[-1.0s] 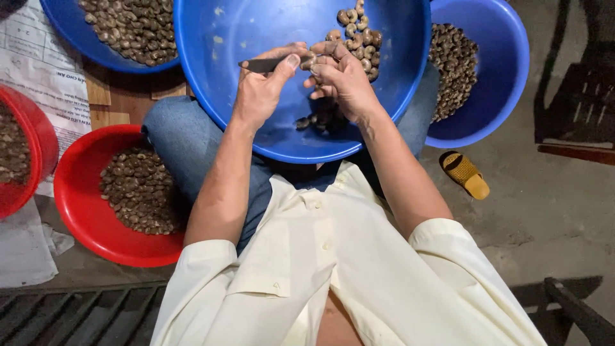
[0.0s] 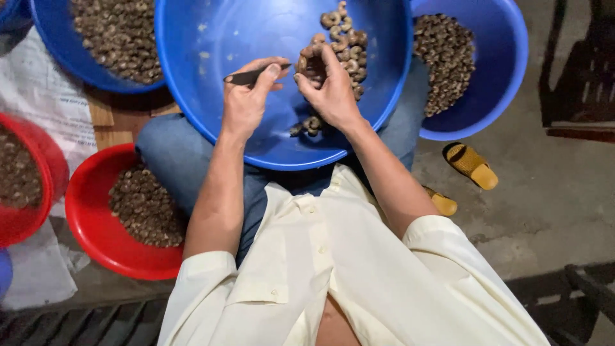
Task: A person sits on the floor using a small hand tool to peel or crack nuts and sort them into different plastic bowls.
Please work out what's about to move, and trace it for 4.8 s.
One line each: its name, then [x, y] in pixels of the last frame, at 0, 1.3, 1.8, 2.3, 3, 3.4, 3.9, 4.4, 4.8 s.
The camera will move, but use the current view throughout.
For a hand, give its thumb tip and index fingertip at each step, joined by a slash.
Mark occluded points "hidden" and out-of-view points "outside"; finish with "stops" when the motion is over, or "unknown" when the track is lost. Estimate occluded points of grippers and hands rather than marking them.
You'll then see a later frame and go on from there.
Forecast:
brown cashew nut: hidden hidden hidden hidden hidden [288, 60] [288, 66] [293, 72] hidden

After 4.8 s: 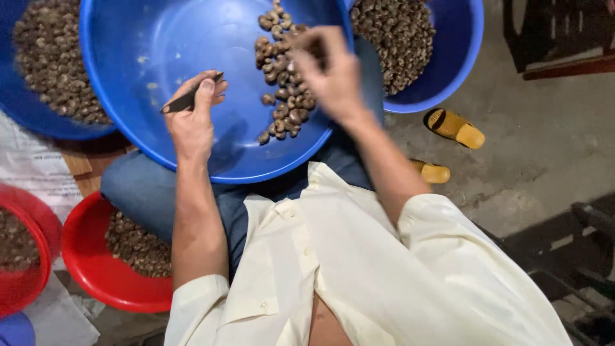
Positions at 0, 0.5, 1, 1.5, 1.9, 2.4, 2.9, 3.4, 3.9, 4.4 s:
small black peeling knife: [189, 97] [188, 96] [187, 93] [197, 101] [198, 102] [195, 100] [199, 102] [186, 96] [194, 97] [171, 104]
left hand: [210, 83]/[213, 75] [207, 84]/[206, 73] [209, 79]/[208, 68] [222, 87]/[224, 75] [226, 89]/[227, 78] [222, 86]/[223, 75] [227, 91]/[229, 79] [208, 82]/[209, 74] [217, 86]/[215, 77] [188, 88]/[188, 80]
right hand: [297, 55]/[302, 41] [289, 82]/[283, 64] [244, 93]/[242, 87] [241, 81]/[227, 66] [245, 82]/[227, 72] [240, 87]/[233, 76] [237, 94]/[239, 71] [343, 44]/[349, 29] [283, 73]/[277, 51] [214, 102]/[211, 91]

